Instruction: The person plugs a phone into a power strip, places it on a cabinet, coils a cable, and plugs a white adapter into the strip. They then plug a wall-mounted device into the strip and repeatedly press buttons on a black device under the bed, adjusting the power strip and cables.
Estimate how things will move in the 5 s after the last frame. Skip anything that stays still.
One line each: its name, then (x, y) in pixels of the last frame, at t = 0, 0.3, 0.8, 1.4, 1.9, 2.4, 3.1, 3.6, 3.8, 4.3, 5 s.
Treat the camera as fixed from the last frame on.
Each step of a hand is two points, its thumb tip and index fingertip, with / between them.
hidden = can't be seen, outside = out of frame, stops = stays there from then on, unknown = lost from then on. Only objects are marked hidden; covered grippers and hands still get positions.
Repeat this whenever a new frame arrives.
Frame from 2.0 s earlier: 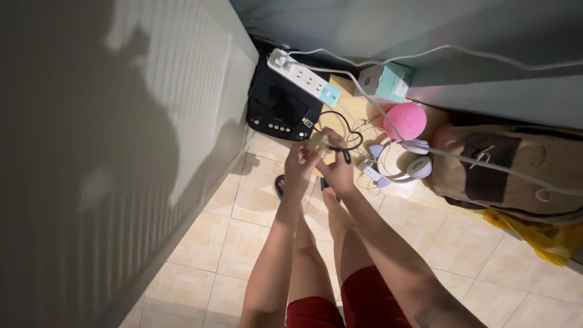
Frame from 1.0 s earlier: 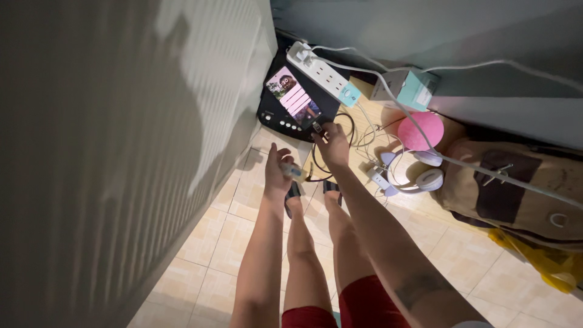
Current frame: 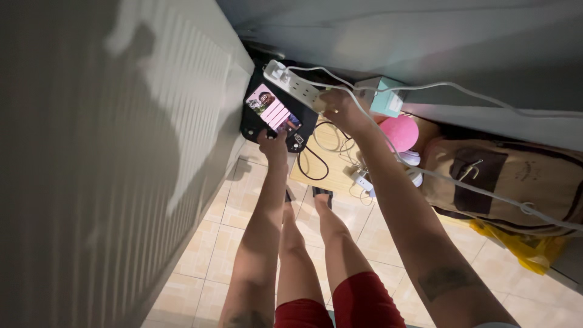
black smartphone: (272, 110) (273, 113) (273, 112) (301, 149) (322, 158) (365, 212) (356, 224) (328, 246) (317, 227) (330, 222) (328, 219)
beige charger with black cable: (322, 103) (319, 100) (313, 99) (323, 103) (335, 118) (353, 140) (350, 151) (344, 154) (342, 150) (346, 151) (349, 152)
left hand: (283, 132)/(266, 131) (287, 133)/(274, 128) (287, 126)/(281, 126) (301, 177)/(301, 164) (318, 186)/(320, 175) (347, 239)/(339, 200) (362, 260)/(325, 214) (266, 226)/(343, 214) (268, 210)/(333, 193) (272, 199)/(343, 189) (272, 205)/(343, 185)
right hand: (326, 115)/(323, 96) (323, 103)/(322, 100) (310, 104)/(311, 103) (332, 193)/(326, 188) (339, 221)/(339, 221) (388, 216)/(386, 195) (381, 227)/(384, 215) (358, 239)/(351, 224) (375, 246)/(357, 228) (357, 267)/(374, 260) (360, 265)/(384, 256)

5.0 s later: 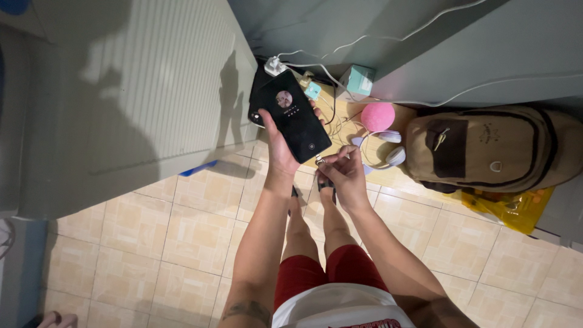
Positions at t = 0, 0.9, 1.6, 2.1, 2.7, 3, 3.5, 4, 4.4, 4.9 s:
black smartphone: (293, 117) (298, 124) (301, 128) (301, 129) (295, 128) (290, 123) (287, 114) (291, 104) (290, 101) (289, 97)
left hand: (258, 109)/(303, 97) (263, 114)/(317, 114) (265, 116)/(317, 112) (265, 118)/(319, 115) (260, 116)/(309, 108) (256, 112)/(305, 107) (252, 101)/(304, 101) (270, 93)/(290, 93) (281, 90)/(287, 88) (281, 86)/(286, 83)
right hand: (325, 165)/(341, 156) (317, 171)/(334, 156) (325, 172)/(317, 159) (325, 174)/(317, 166) (321, 172)/(315, 165) (317, 169)/(312, 161) (321, 157)/(313, 154) (322, 92)/(323, 71) (304, 94)/(303, 75) (302, 96)/(300, 84)

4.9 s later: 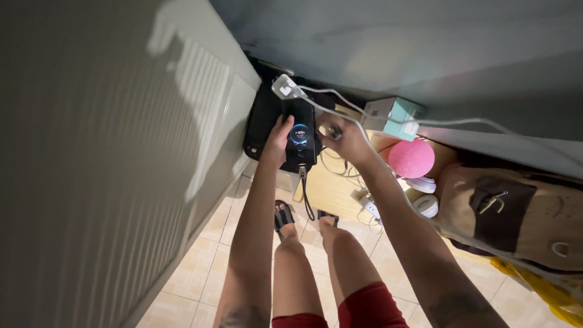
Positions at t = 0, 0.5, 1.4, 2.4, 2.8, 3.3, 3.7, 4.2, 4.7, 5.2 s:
black smartphone: (300, 132) (299, 131) (305, 190) (306, 213) (334, 258) outside outside outside outside outside
beige charger with black cable: (328, 130) (326, 127) (330, 238) (343, 265) (369, 271) outside outside outside outside outside
left hand: (290, 117)/(297, 110) (291, 117)/(295, 111) (297, 176)/(300, 159) (265, 191)/(308, 185) (296, 224)/(345, 231) outside outside outside outside outside
right hand: (320, 138)/(320, 121) (319, 134)/(325, 118) (333, 241)/(330, 220) (351, 264)/(350, 251) (375, 266)/(372, 251) outside outside outside outside outside

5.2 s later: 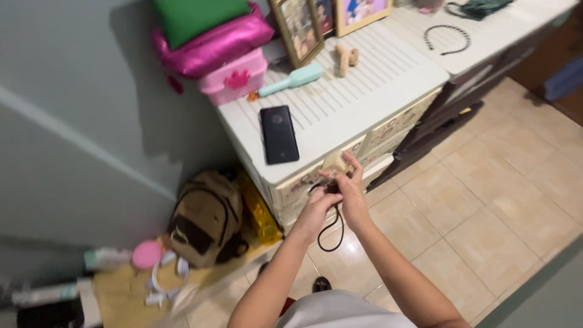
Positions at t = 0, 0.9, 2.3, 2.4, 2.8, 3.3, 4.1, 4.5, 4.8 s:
beige charger with black cable: (336, 178) (289, 221) (281, 224) (276, 216) (255, 219) (246, 220) (267, 224) (299, 264) (297, 241)
left hand: (335, 194)/(339, 188) (291, 217)/(305, 221) (278, 223)/(300, 237) (287, 227)/(295, 241) (258, 218)/(278, 207) (274, 224)/(270, 201) (279, 250)/(278, 245) (295, 252)/(294, 250) (298, 248)/(291, 238)
right hand: (343, 179)/(324, 173) (311, 195)/(317, 211) (295, 229)/(297, 233) (295, 223)/(298, 228) (280, 249)/(290, 262) (286, 241)/(281, 233) (292, 256)/(285, 254) (304, 257)/(309, 253) (305, 242)/(310, 241)

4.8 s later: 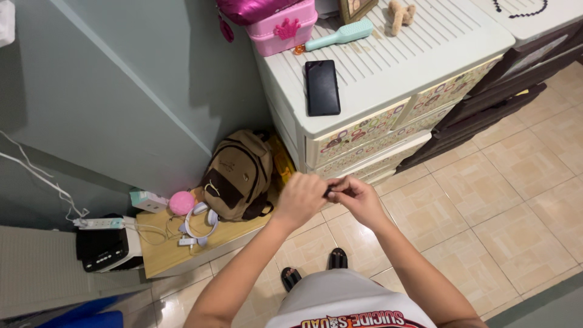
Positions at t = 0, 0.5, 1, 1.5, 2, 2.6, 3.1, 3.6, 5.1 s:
beige charger with black cable: (328, 191) (313, 168) (328, 171) (333, 168) (339, 161) (343, 149) (354, 155) (353, 152) (352, 69)
left hand: (329, 197)/(323, 186) (319, 177)/(319, 175) (322, 174)/(327, 172) (339, 179)/(330, 168) (340, 173)/(334, 163) (342, 160)/(331, 145) (349, 158)/(342, 145) (354, 161)/(340, 154) (316, 156)/(314, 144)
right hand: (335, 195)/(340, 195) (325, 189)/(326, 185) (340, 174)/(340, 170) (345, 173)/(343, 168) (345, 166)/(349, 158) (353, 158)/(366, 152) (365, 157)/(375, 149) (364, 154)/(387, 145) (350, 73)/(363, 49)

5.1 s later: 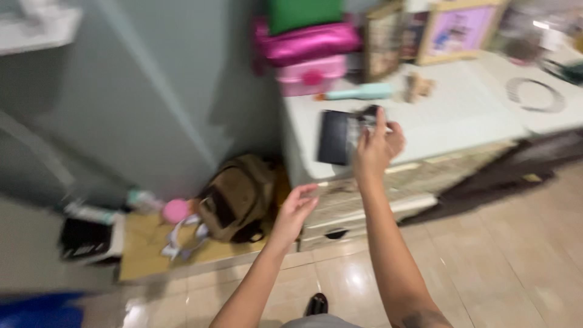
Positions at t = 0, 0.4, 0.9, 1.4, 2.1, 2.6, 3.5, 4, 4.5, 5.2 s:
beige charger with black cable: (365, 126) hidden hidden hidden hidden hidden hidden hidden (257, 132) hidden
white and teal power strip: (91, 214) (91, 214) (91, 214) (91, 212) (103, 220) (104, 221) (99, 220) (106, 220) stops
white plug with thick cord: (78, 210) (78, 210) (78, 210) (78, 210) (73, 214) (73, 212) (72, 210) (95, 235) (114, 231) (31, 202)
white adapter with thin cable: (71, 208) (71, 208) (71, 208) (71, 208) (71, 208) (71, 208) (73, 213) (55, 252) (27, 206) outside
left hand: (314, 200)/(314, 188) (163, 286)/(166, 277) outside (71, 264)/(70, 264) (92, 223)/(71, 216) (93, 222)/(74, 215) (81, 217)/(70, 216) (54, 237)/(63, 239) (17, 184)/(27, 184) outside
right hand: (362, 129)/(378, 110) (166, 258)/(161, 246) (64, 291)/(62, 286) (88, 222)/(95, 219) (75, 219)/(79, 217) (77, 214)/(77, 215) (66, 216)/(75, 212) (94, 237)/(93, 243) (128, 210)/(120, 208) (30, 202)/(35, 202)

